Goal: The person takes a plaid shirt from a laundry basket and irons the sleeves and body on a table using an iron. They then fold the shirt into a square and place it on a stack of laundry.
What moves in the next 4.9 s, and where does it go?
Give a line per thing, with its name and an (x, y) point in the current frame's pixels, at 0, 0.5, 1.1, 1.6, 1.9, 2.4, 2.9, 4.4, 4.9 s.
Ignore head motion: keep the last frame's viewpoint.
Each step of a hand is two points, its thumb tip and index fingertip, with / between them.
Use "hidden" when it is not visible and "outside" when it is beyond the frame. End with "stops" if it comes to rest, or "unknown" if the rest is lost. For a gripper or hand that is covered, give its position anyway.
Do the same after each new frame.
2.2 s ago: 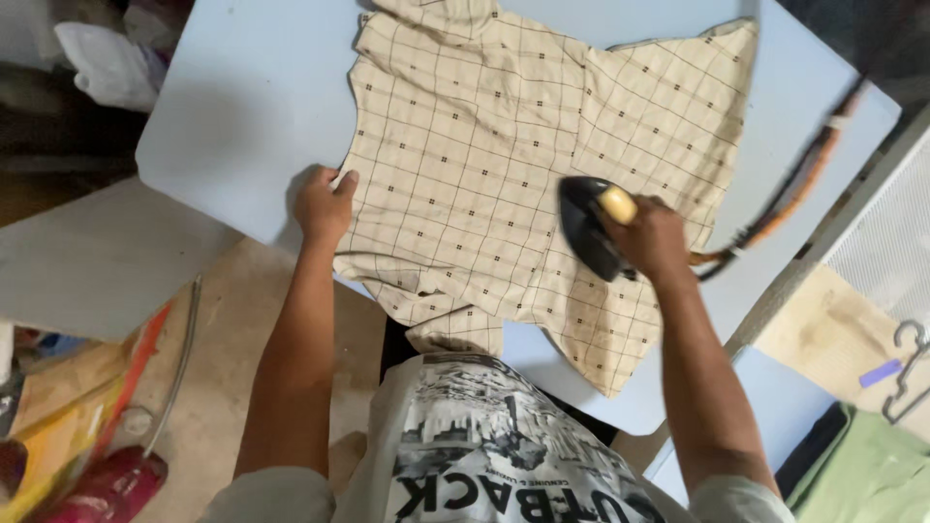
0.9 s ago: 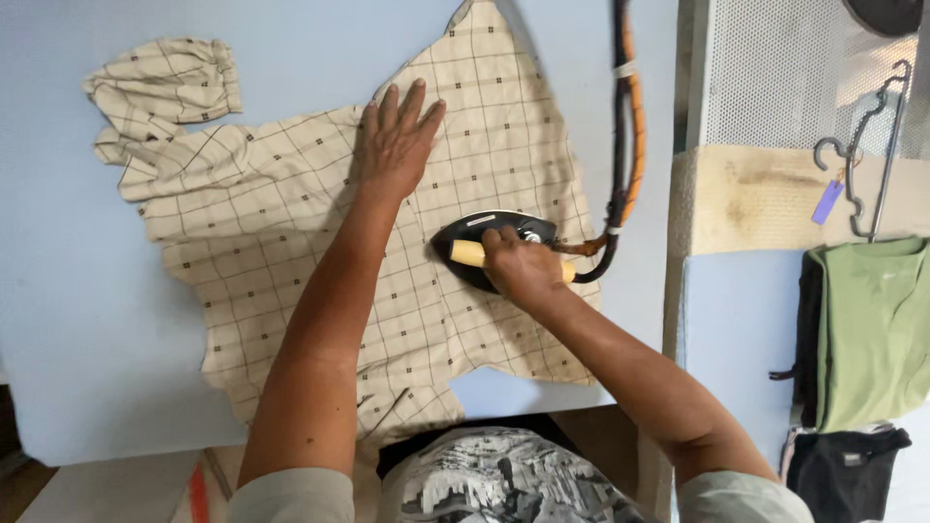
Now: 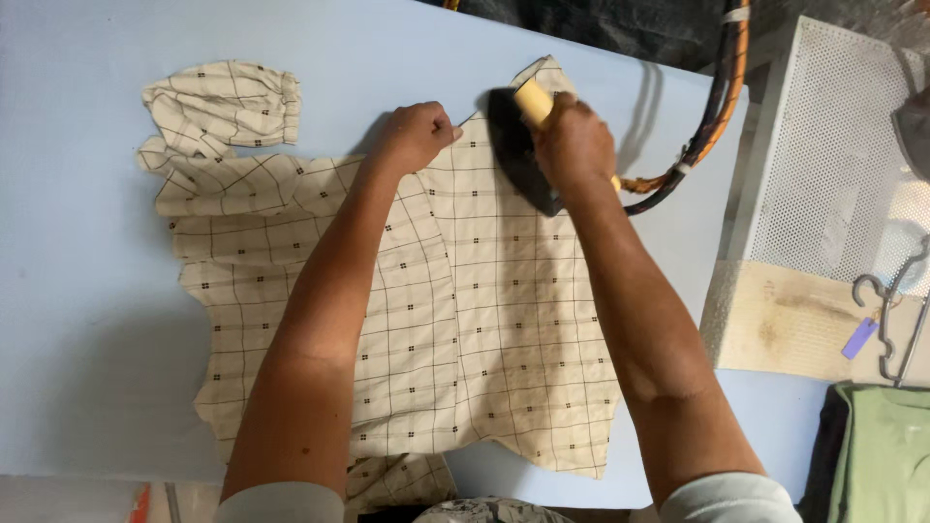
black steam iron with yellow handle: (526, 145) (535, 137) (548, 320) (615, 371) (566, 396) (535, 458) (458, 393) (429, 456) (458, 318)
beige plaid shirt: (414, 291) (409, 305) (401, 292) (401, 292) (401, 292) (401, 292) (401, 303) (390, 332) (402, 308)
left hand: (459, 136)/(442, 137) (417, 169)/(405, 163) (448, 285)/(444, 243) (497, 454)/(501, 397) (482, 492)/(494, 439) (452, 489)/(444, 434) (265, 448)/(224, 451) (259, 386)/(221, 372) (350, 172)/(354, 156)
right hand: (533, 127)/(555, 117) (535, 109)/(563, 103) (562, 307)/(577, 299) (624, 364)/(645, 360) (563, 408)/(580, 397) (545, 460)/(550, 426) (460, 391)/(470, 364) (445, 467)/(432, 443) (465, 315)/(471, 287)

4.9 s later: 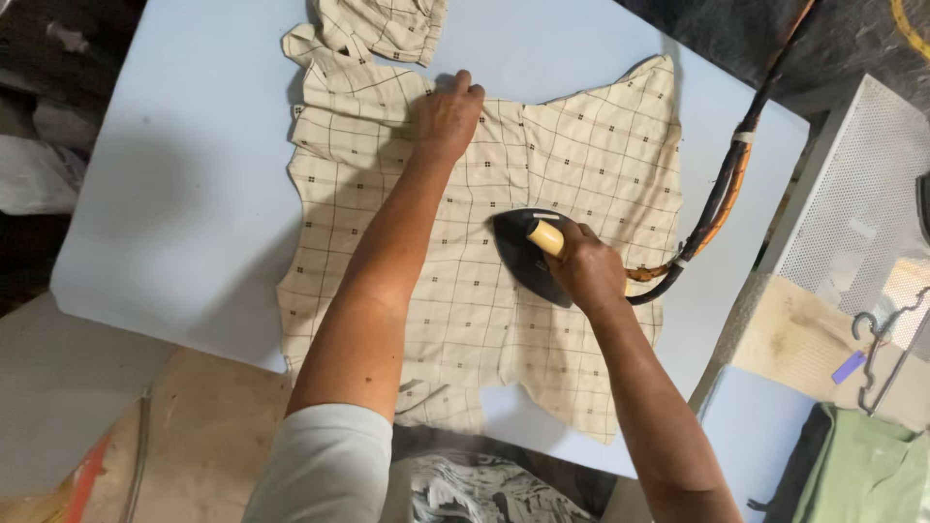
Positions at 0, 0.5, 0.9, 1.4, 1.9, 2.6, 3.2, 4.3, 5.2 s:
black steam iron with yellow handle: (541, 254) (539, 122) (538, 217) (489, 140) (367, 160) (350, 141) (455, 226) (523, 332) (587, 336)
beige plaid shirt: (480, 240) (479, 231) (468, 232) (463, 241) (448, 242) (462, 239) (451, 250) (474, 231) (459, 228)
left hand: (467, 101)/(474, 88) (423, 99)/(408, 79) (310, 139)/(295, 158) (306, 149)/(291, 157) (294, 167)/(284, 177) (302, 280)/(284, 284) (277, 196)/(262, 202) (285, 326)/(279, 332) (279, 315)/(262, 312)
right hand: (548, 253)/(560, 228) (545, 96)/(568, 97) (545, 210)/(551, 182) (489, 129)/(507, 111) (358, 152)/(365, 126) (343, 131)/(356, 104) (450, 223)/(465, 198) (527, 339)/(530, 312) (594, 339)/(609, 327)

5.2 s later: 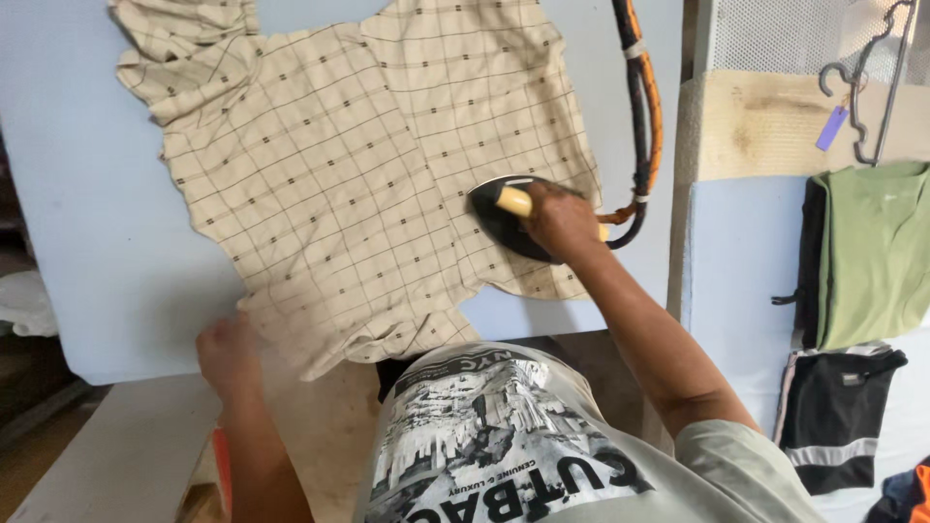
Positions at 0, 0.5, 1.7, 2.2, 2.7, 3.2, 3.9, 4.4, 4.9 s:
black steam iron with yellow handle: (520, 216) (619, 181) (770, 114) (749, 102) stops
beige plaid shirt: (378, 174) (403, 163) (403, 163) (403, 163) (414, 193) (394, 197) (391, 149) (386, 145) (378, 127)
left hand: (244, 316)/(232, 320) (494, 249)/(487, 231) (649, 265)/(675, 226) (563, 291)/(574, 250) (390, 373)/(381, 351) (369, 402)/(366, 397) (276, 272)/(235, 279) (315, 231)/(306, 230) (263, 282)/(227, 279)
right hand: (524, 216)/(533, 199) (614, 179)/(634, 170) (775, 116)/(811, 87) (623, 251)/(623, 226) (571, 297)/(564, 290) (592, 298)/(584, 287) (573, 121)/(584, 89) (532, 98)/(528, 72) (409, 195)/(391, 176)

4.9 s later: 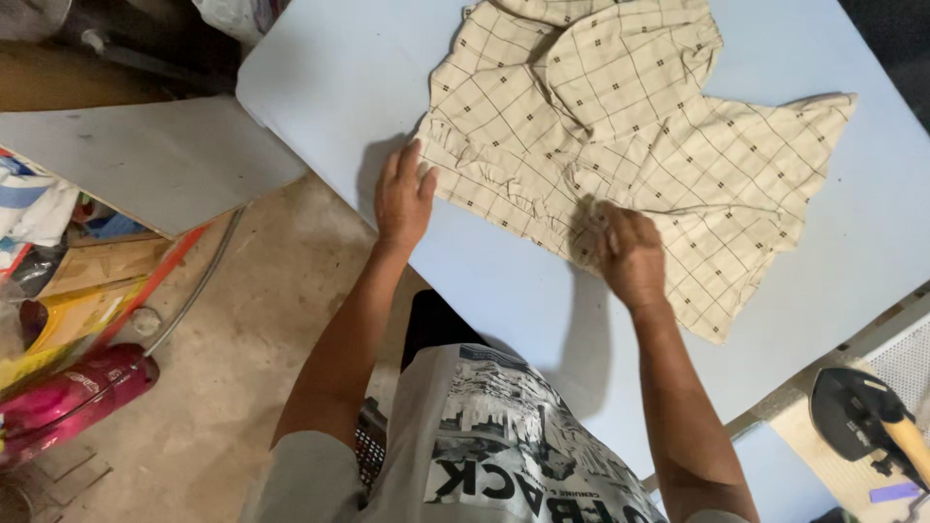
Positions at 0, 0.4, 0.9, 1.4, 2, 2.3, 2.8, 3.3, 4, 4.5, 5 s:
beige plaid shirt: (625, 160) (618, 146) (621, 147) (615, 160) (611, 160) (611, 160) (608, 146) (616, 155) (606, 174) (626, 160) (607, 168)
left hand: (438, 172)/(420, 144) (429, 200)/(433, 188) (410, 170)/(404, 164) (406, 169)/(398, 167) (496, 198)/(489, 158) (548, 241)/(541, 185) (497, 201)/(476, 156) (450, 139)/(463, 155) (444, 136)/(445, 155) (434, 128)/(455, 155) (448, 136)/(447, 150)
right hand: (597, 227)/(602, 203) (495, 230)/(508, 184) (497, 234)/(514, 188) (595, 253)/(625, 219) (684, 259)/(726, 239) (703, 215)/(735, 193) (683, 39)/(712, 20) (802, 91)/(815, 73) (703, 276)/(732, 247) outside (715, 296)/(725, 294)

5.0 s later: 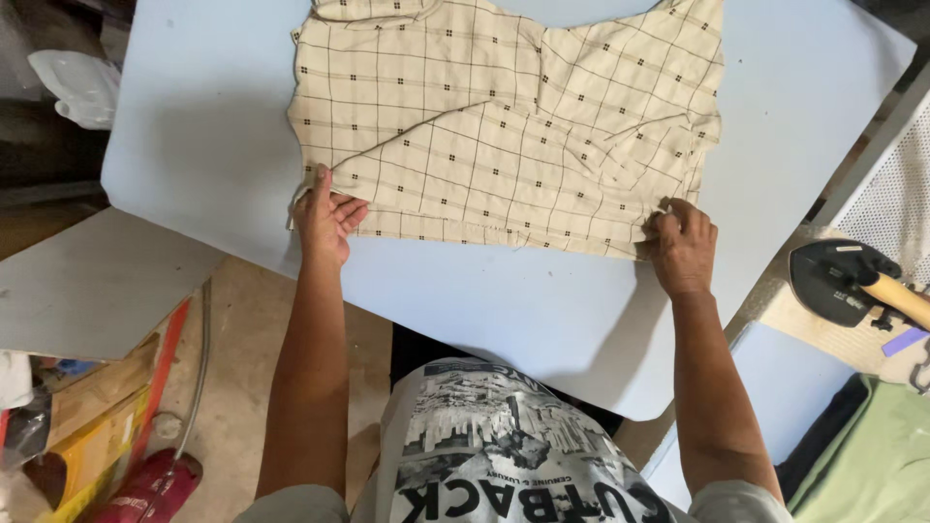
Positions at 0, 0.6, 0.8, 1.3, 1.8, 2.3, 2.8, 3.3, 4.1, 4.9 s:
beige plaid shirt: (501, 138) (502, 128) (498, 126) (505, 121) (479, 149) (453, 155) (445, 155) (460, 154) (497, 165) (501, 172)
left hand: (325, 170)/(337, 180) (328, 156)/(314, 186) (315, 4)/(294, 1) (323, 36)/(319, 24) (358, 202)/(349, 191) (363, 220)/(365, 212) (284, 117)/(294, 119) (279, 108)/(295, 112) (422, 164)/(420, 110) (375, 135)/(394, 102)
right hand: (654, 225)/(662, 220) (695, 120)/(707, 97) (689, 36)/outside (723, 90)/(714, 83) (579, 112)/(588, 91) (381, 42)/(389, 38) (386, 310)/(381, 304) (327, 159)/(335, 125) (584, 147)/(626, 109) (472, 126)/(491, 74)

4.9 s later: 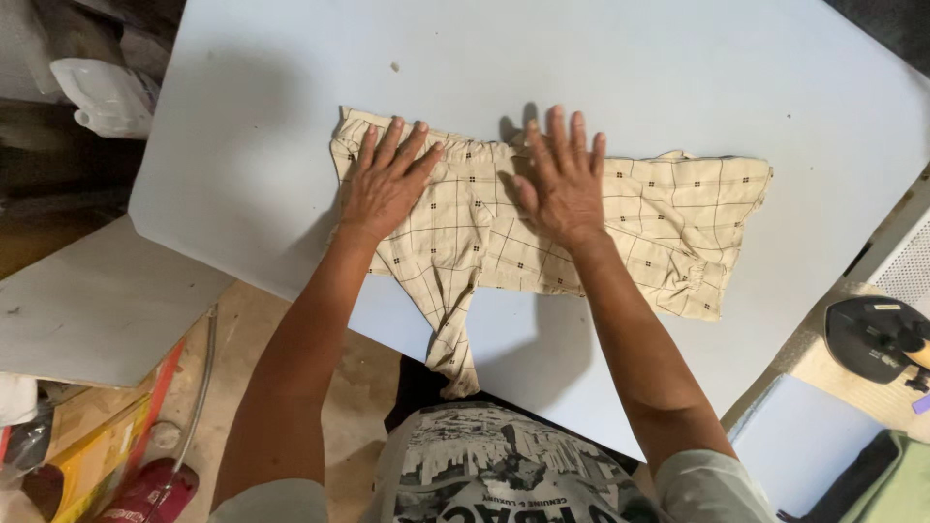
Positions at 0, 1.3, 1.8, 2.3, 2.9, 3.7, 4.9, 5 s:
left hand: (419, 177)/(441, 145) (360, 145)/(362, 107) (338, 162)/(354, 138) (330, 167)/(354, 139) (340, 175)/(355, 158) stops
right hand: (521, 174)/(543, 122) (471, 165)/(484, 110) (477, 194)/(476, 155) (463, 325)/(483, 287) (585, 296)/(598, 281) (735, 311)/(732, 315) (741, 191)/(762, 195) (741, 177)/(755, 191)

